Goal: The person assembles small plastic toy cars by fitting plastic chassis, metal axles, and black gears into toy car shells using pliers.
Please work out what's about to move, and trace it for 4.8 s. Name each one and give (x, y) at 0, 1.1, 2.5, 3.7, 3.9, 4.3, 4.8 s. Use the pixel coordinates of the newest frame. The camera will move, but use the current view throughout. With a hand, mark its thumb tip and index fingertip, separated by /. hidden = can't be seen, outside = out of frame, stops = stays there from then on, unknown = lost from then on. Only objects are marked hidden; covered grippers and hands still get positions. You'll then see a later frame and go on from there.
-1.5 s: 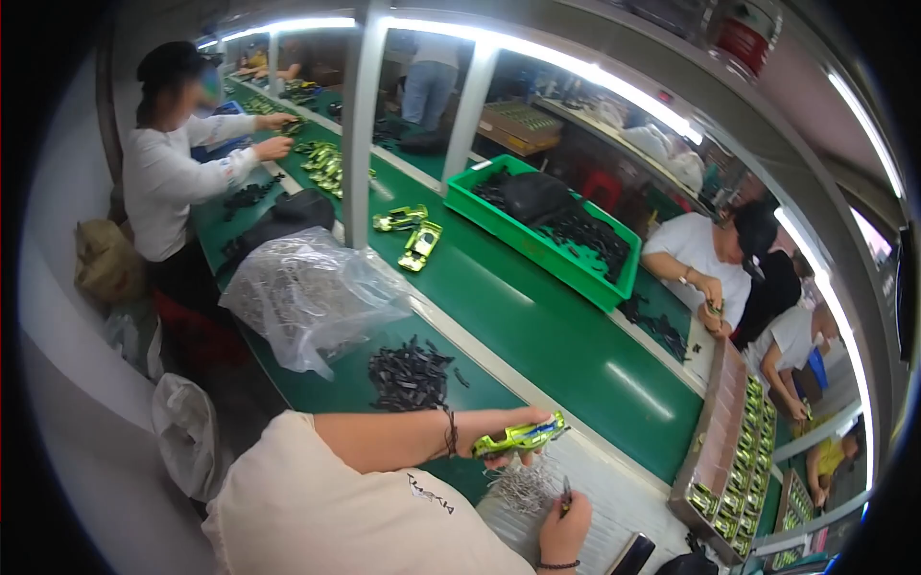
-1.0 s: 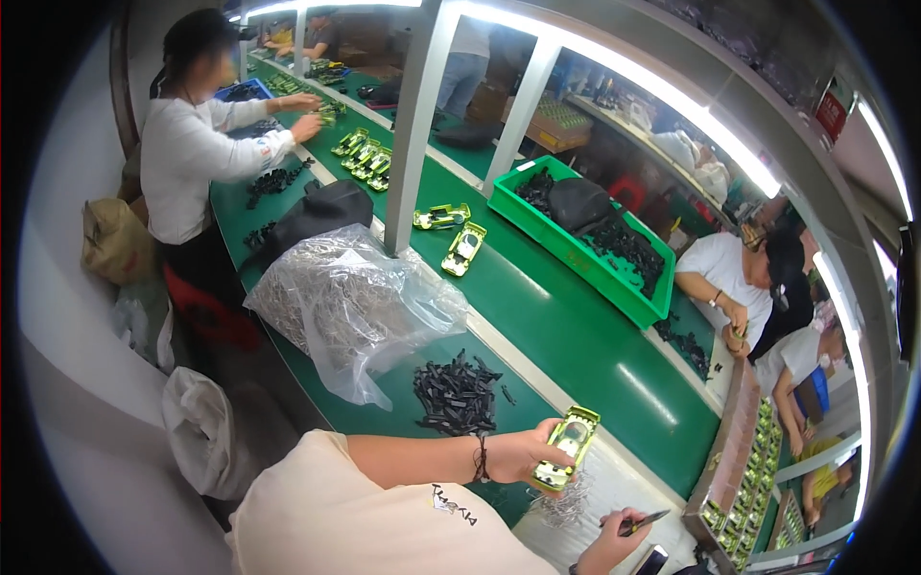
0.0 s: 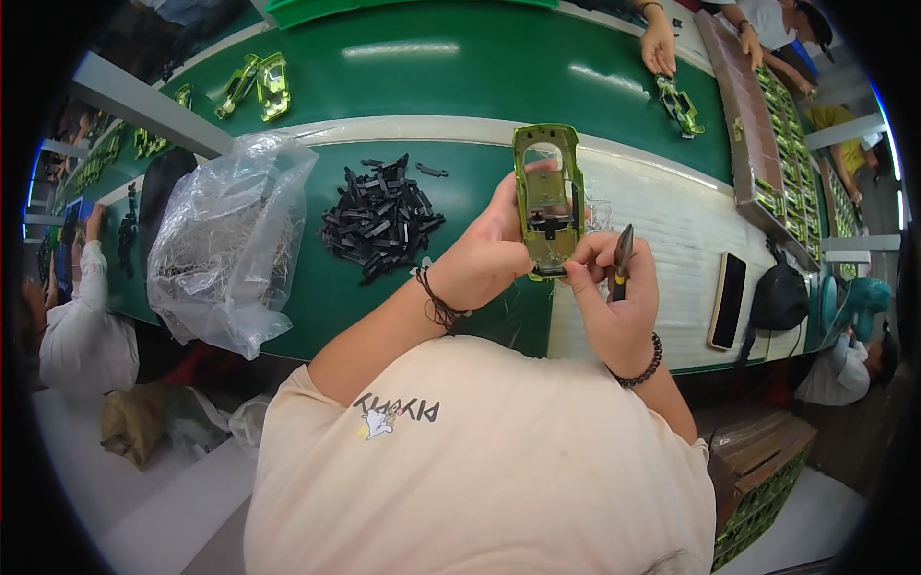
needle-nose pliers with black and yellow handles: (622, 263) (599, 266) (572, 257) (625, 260) (618, 254) (621, 253) (611, 249)
metallic green toy car shell: (548, 198) (552, 201) (554, 198) (324, 54) (314, 68) (303, 72) (287, 77)
left hand: (527, 267)/(557, 163) (552, 253)/(551, 165) (538, 254)/(544, 170) (330, 86)/(334, 60) (304, 95)/(305, 75) (341, 61)/(331, 47) (609, 81)/(641, 79)
right hand: (569, 271)/(600, 264) (574, 272)/(587, 249) (586, 288)/(582, 258) (619, 281)/(635, 268) (613, 275)/(623, 262) (612, 268)/(620, 257) (610, 267)/(616, 252)

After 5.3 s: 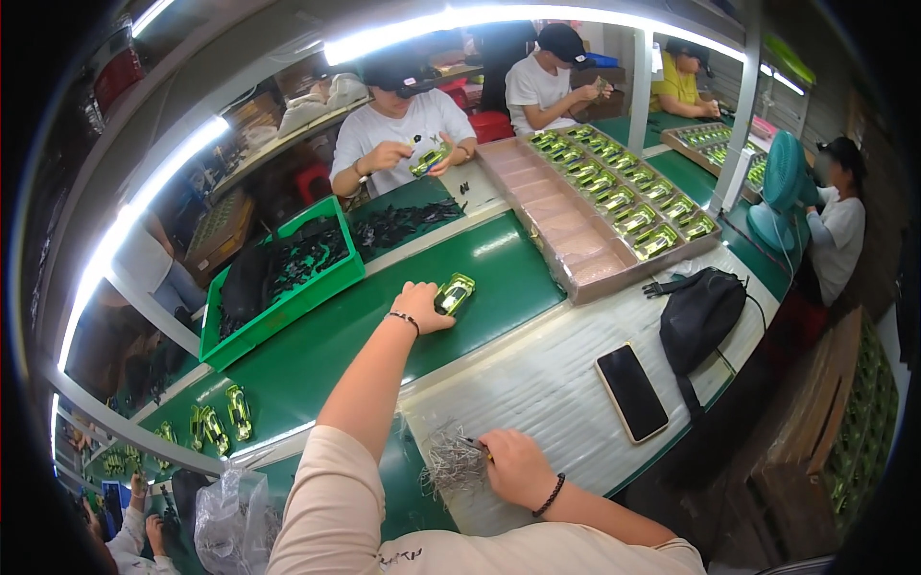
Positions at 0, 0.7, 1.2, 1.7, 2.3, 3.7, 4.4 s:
needle-nose pliers with black and yellow handles: (482, 448) (504, 434) (420, 483) (433, 483) (429, 491) (421, 482) (418, 485)
metallic green toy car shell: (453, 295) (382, 473) (371, 457) (369, 467) (365, 468) (377, 465) (342, 466)
left hand: (441, 323)/(435, 285) (392, 491)/(397, 449) (405, 483)/(369, 434) (398, 497)/(365, 438) (399, 501)/(364, 437) (405, 485)/(365, 439) (384, 478)/(330, 455)
right hand: (491, 460)/(483, 446) (493, 442)/(498, 434) (416, 490)/(413, 479) (415, 495)/(416, 483) (409, 497)/(408, 485) (422, 492)/(414, 483) (427, 502)/(422, 485)

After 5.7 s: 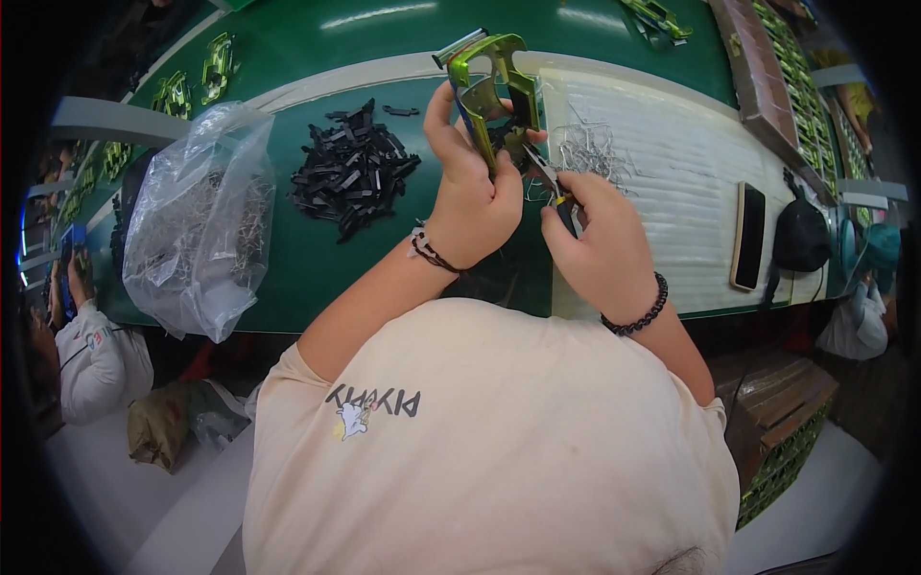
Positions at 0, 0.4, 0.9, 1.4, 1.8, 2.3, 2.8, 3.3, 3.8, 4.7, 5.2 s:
needle-nose pliers with black and yellow handles: (557, 191) (557, 186) (574, 194) (663, 189) (653, 166) (665, 167) (649, 148) (653, 156) (691, 160) (647, 149) (636, 155)
metallic green toy car shell: (494, 102) (526, 115) (518, 112) outside (246, 48) (259, 41) (236, 54) stops
metallic green toy car shell: (655, 19) (655, 19) (655, 19) (655, 19) (655, 19) (655, 19) (655, 19) (669, 16) (646, 94) (515, 62) (513, 66)
left hand: (503, 156)/(459, 80) (515, 168)/(496, 85) (515, 164)/(485, 75) (339, 33)/outside (261, 68)/(258, 48) (255, 56)/(251, 49) outside (615, 17)/outside (576, 61)/(605, 110) (526, 165)/(535, 48) (522, 161)/(533, 47)
right hand: (558, 215)/(561, 189) (579, 214)/(570, 184) (578, 218)/(581, 189) (652, 194)/(664, 186) (645, 176)/(654, 168) (653, 175)/(664, 166) (648, 168)/(656, 151) (652, 176)/(660, 158) (661, 168)/(673, 159) (580, 166)/(611, 154) (577, 170)/(601, 157)

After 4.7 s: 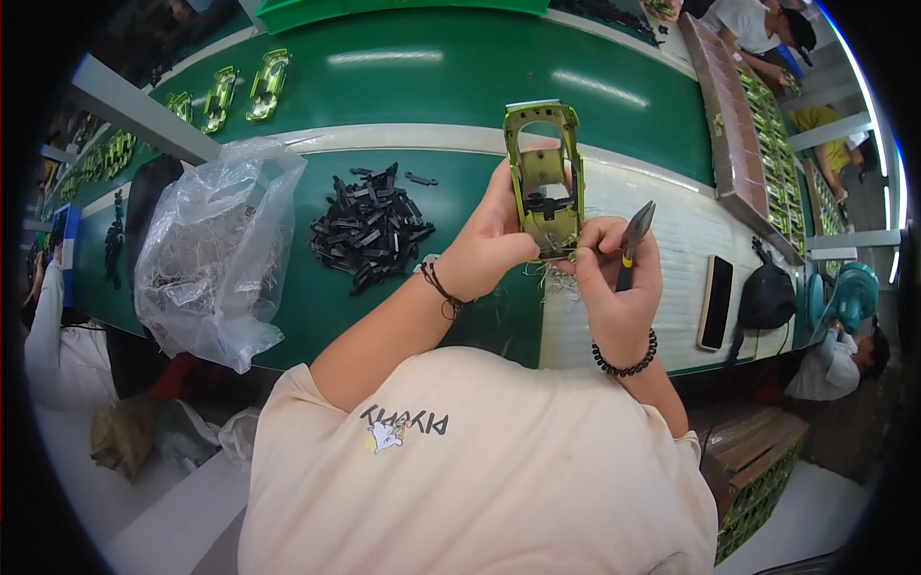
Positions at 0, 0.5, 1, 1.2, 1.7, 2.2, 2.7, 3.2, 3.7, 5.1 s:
needle-nose pliers with black and yellow handles: (632, 244) (622, 250) (603, 238) (596, 237) (595, 235) (563, 246) (565, 248) (567, 252) (581, 267) (617, 254)
metallic green toy car shell: (544, 178) (542, 184) (555, 186) (556, 187) (557, 188) (524, 162) (547, 174) (557, 185) (547, 167) (276, 66)
left hand: (530, 253)/(548, 146) (528, 250)/(547, 146) (546, 235)/(557, 153) (544, 240)/(556, 156) (541, 236)/(558, 158) (522, 207)/(514, 133) (527, 216)/(534, 145) (532, 225)/(548, 155) (529, 213)/(549, 157) (315, 65)/(294, 58)
right hand: (574, 256)/(601, 248) (572, 260)/(593, 251) (574, 252)/(586, 240) (569, 253)/(583, 237) (563, 253)/(583, 233) (560, 268)/(570, 249) (567, 271)/(571, 251) (573, 276)/(575, 251) (581, 287)/(589, 263) (609, 265)/(620, 255)

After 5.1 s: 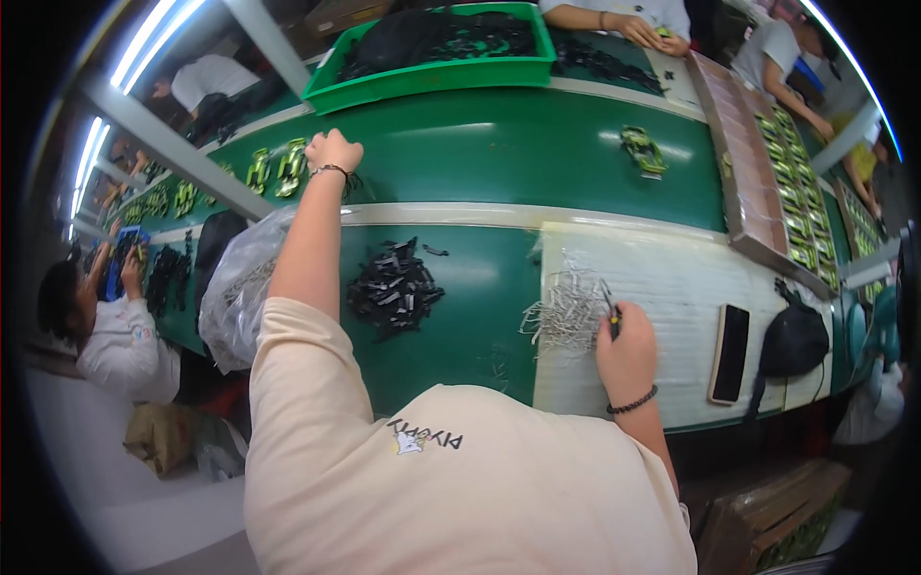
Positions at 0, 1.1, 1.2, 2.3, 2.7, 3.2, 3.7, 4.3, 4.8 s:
needle-nose pliers with black and yellow handles: (612, 309) (601, 303) (603, 298) (574, 333) (570, 346) (564, 350) (558, 345) (544, 330) (542, 328)
metallic green toy car shell: (314, 148) (301, 179) stops
metallic green toy car shell: (642, 151) (612, 204) (594, 244) (500, 292) (489, 289) (489, 292) (499, 292) (470, 278) (495, 283)
left hand: (346, 148)/(329, 140) (615, 212)/(601, 193) (571, 223)/(588, 254) (490, 338)/(511, 245) (487, 337)/(495, 234) (486, 340)/(500, 235) (511, 324)/(504, 235) (499, 304)/(461, 231) (503, 309)/(494, 238)
right hand: (605, 321)/(615, 310) (595, 319)/(599, 304) (600, 317)/(607, 300) (539, 344)/(555, 334) (539, 346)/(550, 342) (536, 342)/(542, 334) (537, 344)/(542, 331) (540, 348)/(551, 329) (552, 350)/(551, 328)

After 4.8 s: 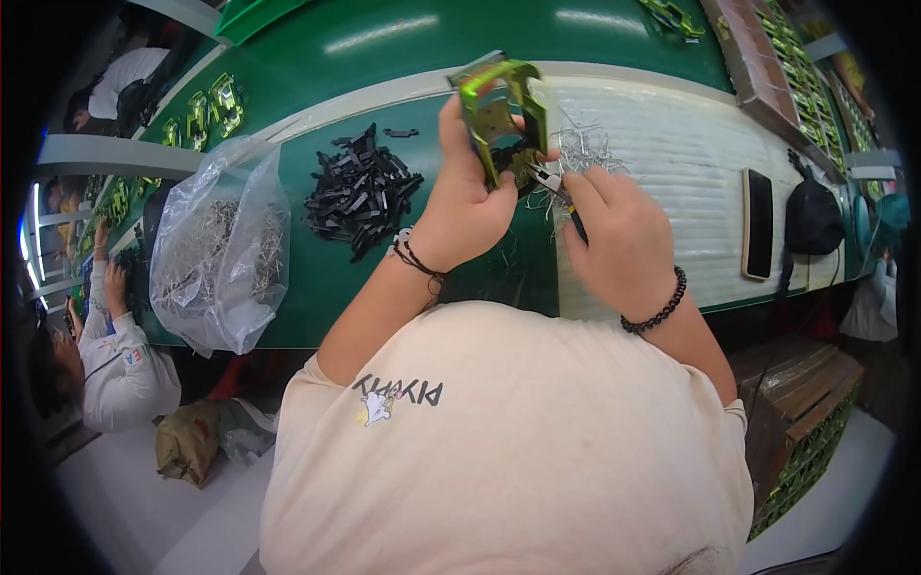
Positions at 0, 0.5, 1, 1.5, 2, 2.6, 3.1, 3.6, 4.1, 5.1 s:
needle-nose pliers with black and yellow handles: (561, 194) (574, 197) (652, 193) (640, 194) (654, 189) (643, 194) (644, 195) (649, 189) (705, 181) (633, 203)
metallic green toy car shell: (504, 124) (492, 117) (224, 87) (275, 68) (257, 79) stops
metallic green toy car shell: (671, 17) (671, 17) (671, 17) (671, 17) (671, 17) (680, 18) outside (560, 154) (557, 146) (544, 131)
left hand: (507, 177)/(483, 87) (498, 180)/(472, 83) (226, 102)/(236, 84) (267, 83)/(267, 78) (408, 13)/outside (632, 21)/(666, 12) outside (501, 108)/(551, 133) (540, 198)/(554, 104) (546, 203)/(548, 86)
right hand: (578, 220)/(572, 192) (590, 218)/(586, 190) (641, 207)/(654, 196) (642, 213)/(644, 189) (650, 203)/(661, 191) (643, 216)/(650, 196) (640, 205)/(650, 192) (639, 195)/(653, 185) (653, 198)/(675, 185) (582, 213)/(604, 200)

